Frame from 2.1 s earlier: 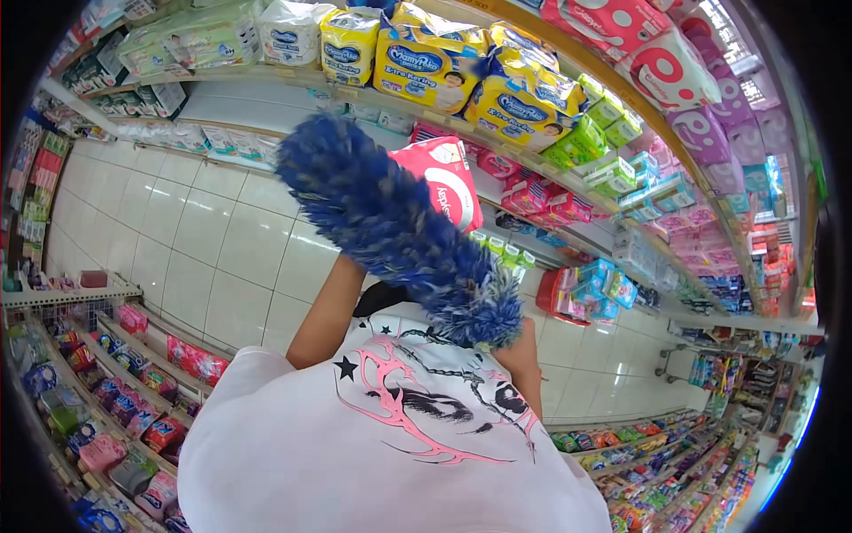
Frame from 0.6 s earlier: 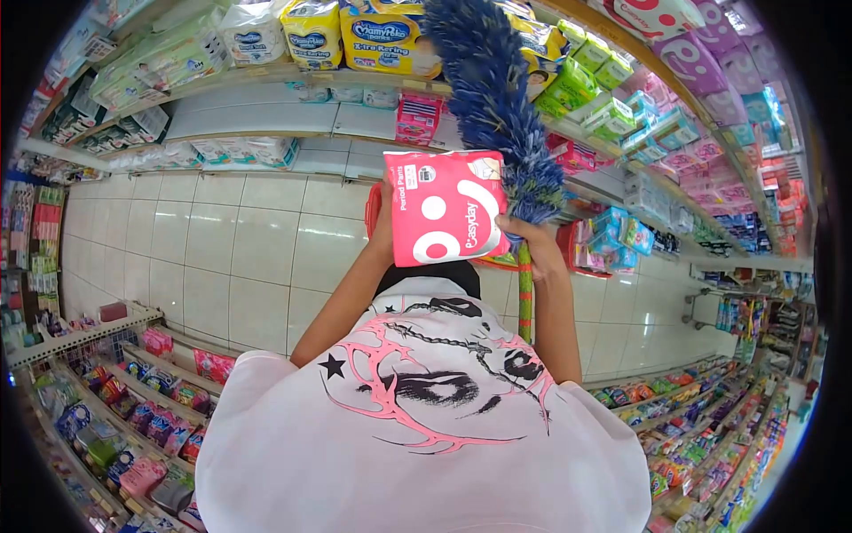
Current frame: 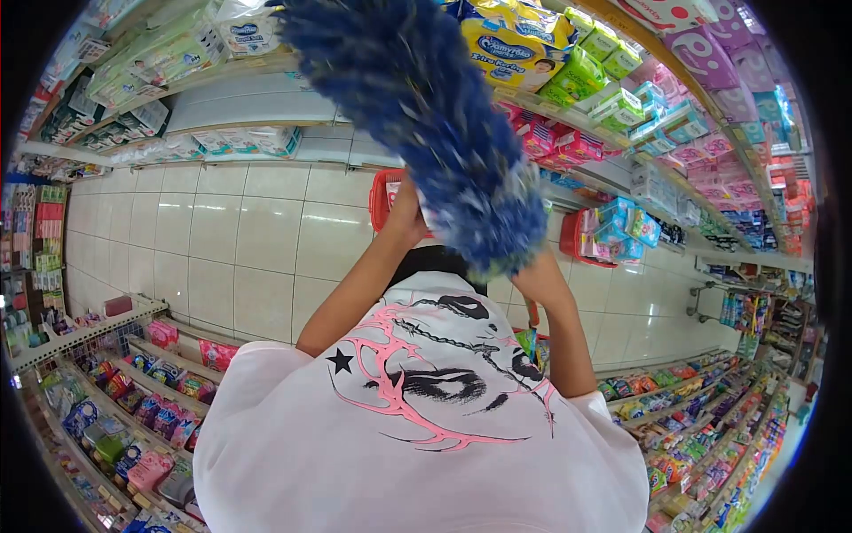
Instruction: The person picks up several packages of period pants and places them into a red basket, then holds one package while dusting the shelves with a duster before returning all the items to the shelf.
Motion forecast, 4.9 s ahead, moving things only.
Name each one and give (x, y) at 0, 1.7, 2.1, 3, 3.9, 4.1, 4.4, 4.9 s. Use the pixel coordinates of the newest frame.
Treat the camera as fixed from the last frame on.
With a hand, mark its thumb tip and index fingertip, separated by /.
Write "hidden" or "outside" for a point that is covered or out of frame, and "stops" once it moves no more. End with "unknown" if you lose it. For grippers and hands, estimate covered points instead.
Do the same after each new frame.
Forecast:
blue feather duster: (426, 120) (429, 208) (518, 198) (545, 234) (507, 292) (522, 270) (544, 252) hidden
pink Easyday period pants pack: (423, 213) (451, 147) (408, 157) (349, 161) (419, 193) (464, 197) (497, 188) (615, 140)
left hand: (417, 164)/(446, 166) (411, 173)/(421, 153) (344, 161)/(388, 144) (326, 172)/(351, 162) (379, 194)/(413, 179) (470, 213)/(445, 185) (466, 193)/(464, 170) (612, 192)/(611, 134)
right hand: (493, 263)/(496, 231) (522, 298)/(524, 280) (557, 281)/(556, 272) (539, 291)/(544, 288) (514, 290)/(512, 290) (532, 267)/(527, 269) (553, 216)/(547, 218) (625, 151)/(622, 118)

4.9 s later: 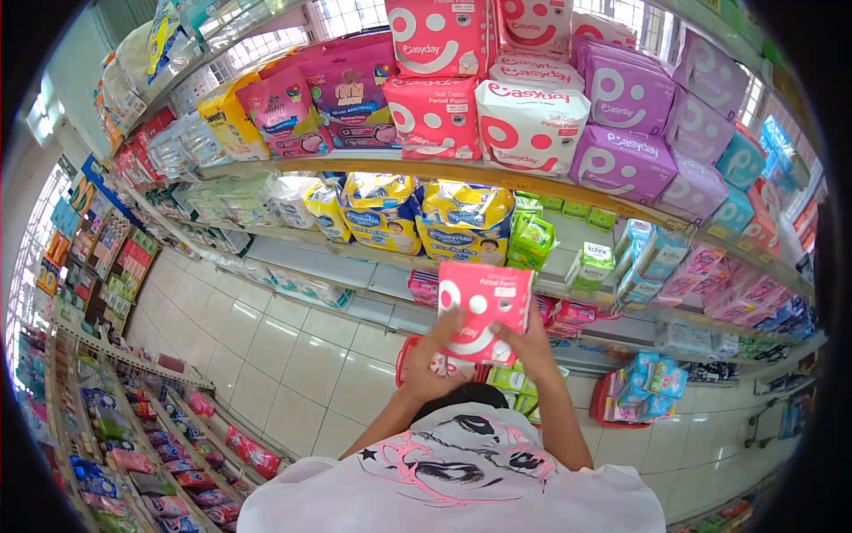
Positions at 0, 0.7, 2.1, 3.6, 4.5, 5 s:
pink Easyday period pants pack: (483, 313) (435, 210) (421, 42) (434, 50) (416, 46) (425, 41)
left hand: (476, 361)/(461, 310) (376, 213)/(375, 174) (386, 51)/(352, 13) (420, 49)/(381, 6) (421, 111)/(363, 74) (408, 80)/(375, 48)
right hand: (495, 321)/(516, 286) (459, 213)/(472, 188) (427, 27)/outside (419, 31)/outside (397, 29)/outside (406, 22)/outside

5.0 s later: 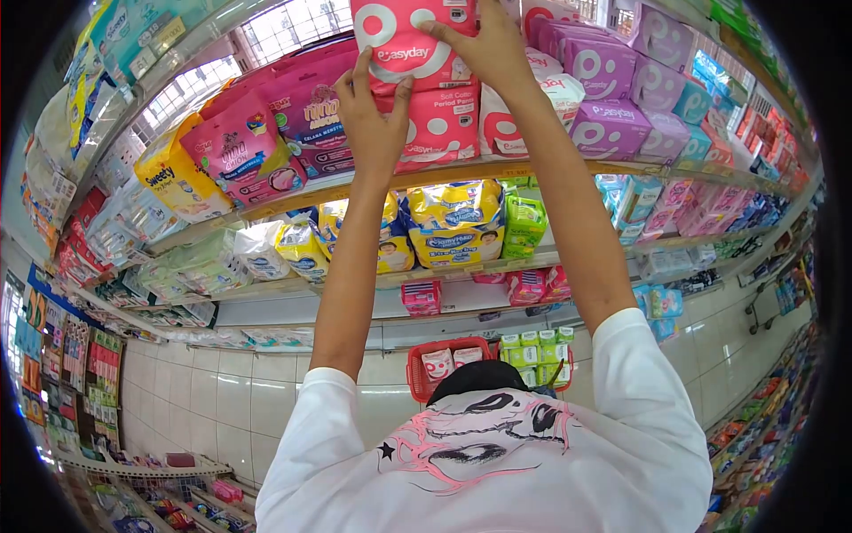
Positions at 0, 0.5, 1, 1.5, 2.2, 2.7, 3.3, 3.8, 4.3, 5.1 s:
left hand: (415, 83)/(370, 51) (408, 94)/(364, 61) (409, 98)/(377, 62) (399, 116)/(390, 85) (424, 389)/(423, 394) (445, 62)/(440, 20) (462, 24)/outside (444, 60)/(422, 23) (463, 98)/(453, 50) (456, 127)/(444, 74)
right hand: (429, 16)/outside (432, 32)/outside (441, 53)/(464, 0) (505, 81)/(489, 56) (511, 432)/(518, 431) (517, 420)/(524, 423) (563, 394)/(562, 399) (553, 393)/(550, 400) (561, 396)/(560, 403) (549, 406)/(547, 410)

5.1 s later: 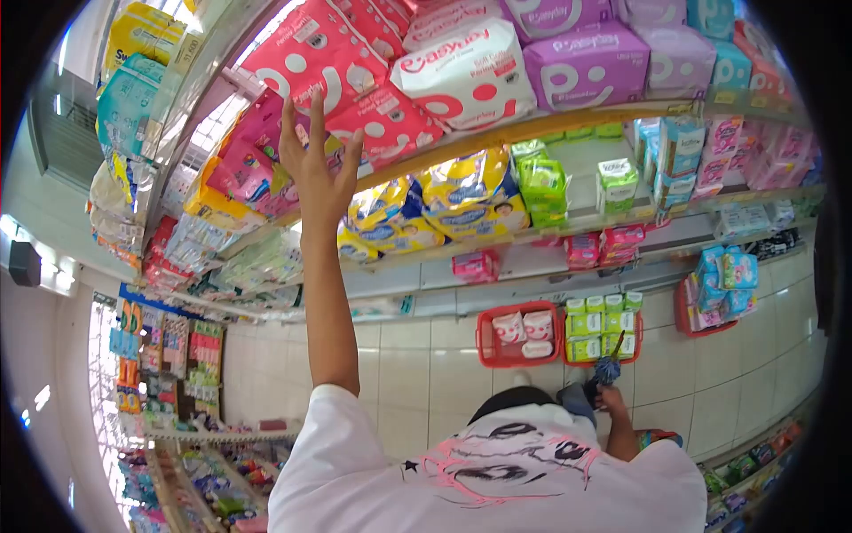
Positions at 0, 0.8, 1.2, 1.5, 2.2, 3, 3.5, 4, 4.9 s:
blue feather duster: (606, 372) (606, 372) (606, 372) (602, 374) (649, 416) (551, 309) (493, 311) (448, 349) (458, 278)
white Easyday period pants pack: (537, 349) (537, 349) (537, 349) (540, 349) (517, 369) (434, 329) (396, 350) (459, 315) (456, 373)
left hand: (361, 137)/(322, 99) (478, 403)/(476, 405) (523, 359)/(528, 342) (532, 356)/(533, 340) (499, 368)/(493, 347) (415, 342)/(424, 330) (365, 361)/(388, 348) (426, 349)/(434, 336) (425, 377)/(431, 357)
right hand: (596, 385)/(595, 390) (519, 431)/(551, 423) (601, 367)/(612, 365) (610, 345)/(615, 346) (609, 461)/(606, 462) (526, 443)/(542, 433) (502, 416)/(511, 398) (476, 430)/(486, 418) (490, 377)/(495, 382)

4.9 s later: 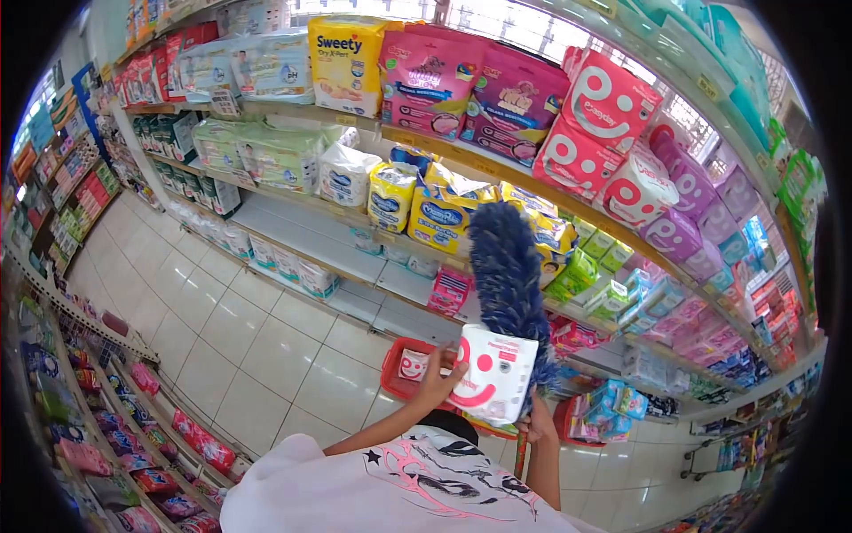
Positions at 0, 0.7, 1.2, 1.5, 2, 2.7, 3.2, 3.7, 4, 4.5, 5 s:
blue feather duster: (513, 296) (409, 344) (524, 340) (445, 362) (519, 397) (501, 461) (495, 449) (538, 424) hidden hidden hidden
white Easyday period pants pack: (491, 373) (438, 318) (447, 330) (474, 316) (447, 317) (488, 342) (517, 352) (543, 350) (591, 364) (618, 352) (601, 331)
left hand: (464, 367)/(459, 351) (397, 335)/(424, 328) (412, 319)/(437, 315) (431, 323)/(462, 325) (398, 309)/(428, 299) (464, 338)/(464, 330) (500, 350)/(488, 342) (522, 353)/(515, 348) (582, 361)/(566, 345) (616, 361)/(601, 330) (588, 337)/(578, 325)
right hand: (527, 385)/(518, 392) (481, 426)/(480, 405) (525, 418)/(532, 407) (509, 444)/(512, 429) (527, 439)/(532, 438) (500, 472)/(497, 477) (502, 451)/(503, 452) (556, 407)/(549, 409) (604, 370)/(593, 356) (627, 356)/(622, 343) (638, 355)/(644, 330)

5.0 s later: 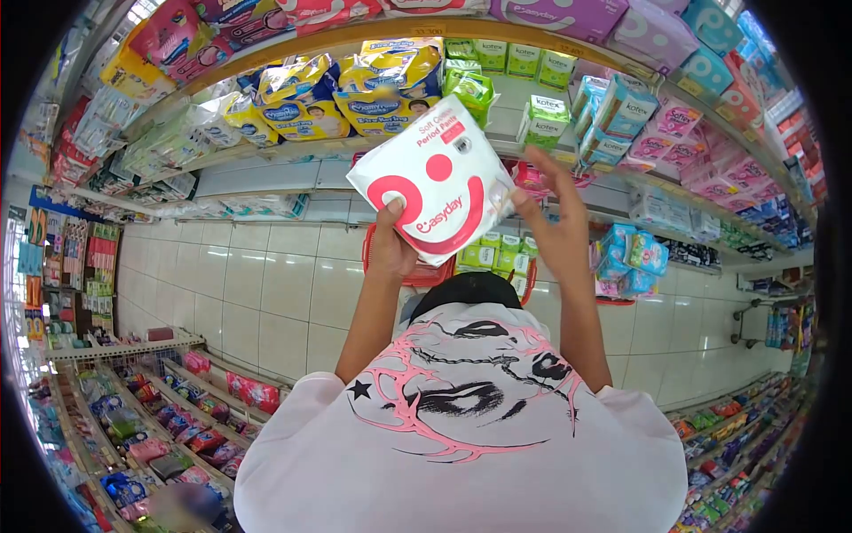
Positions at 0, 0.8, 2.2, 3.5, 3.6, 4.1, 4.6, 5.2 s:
blue feather duster: (493, 307) (493, 307) (493, 307) (493, 307) (493, 307) (493, 307) (493, 307) (491, 328)
white Easyday period pants pack: (433, 180) (494, 168) outside outside outside hidden hidden hidden
left hand: (397, 197)/(413, 177) (442, 170)/(444, 151) outside (410, 1)/outside (397, 11)/outside (357, 153)/(357, 172) (384, 340)/(382, 342) (429, 251)/(430, 239)
right hand: (503, 210)/(521, 160) (534, 185)/(541, 145) unknown

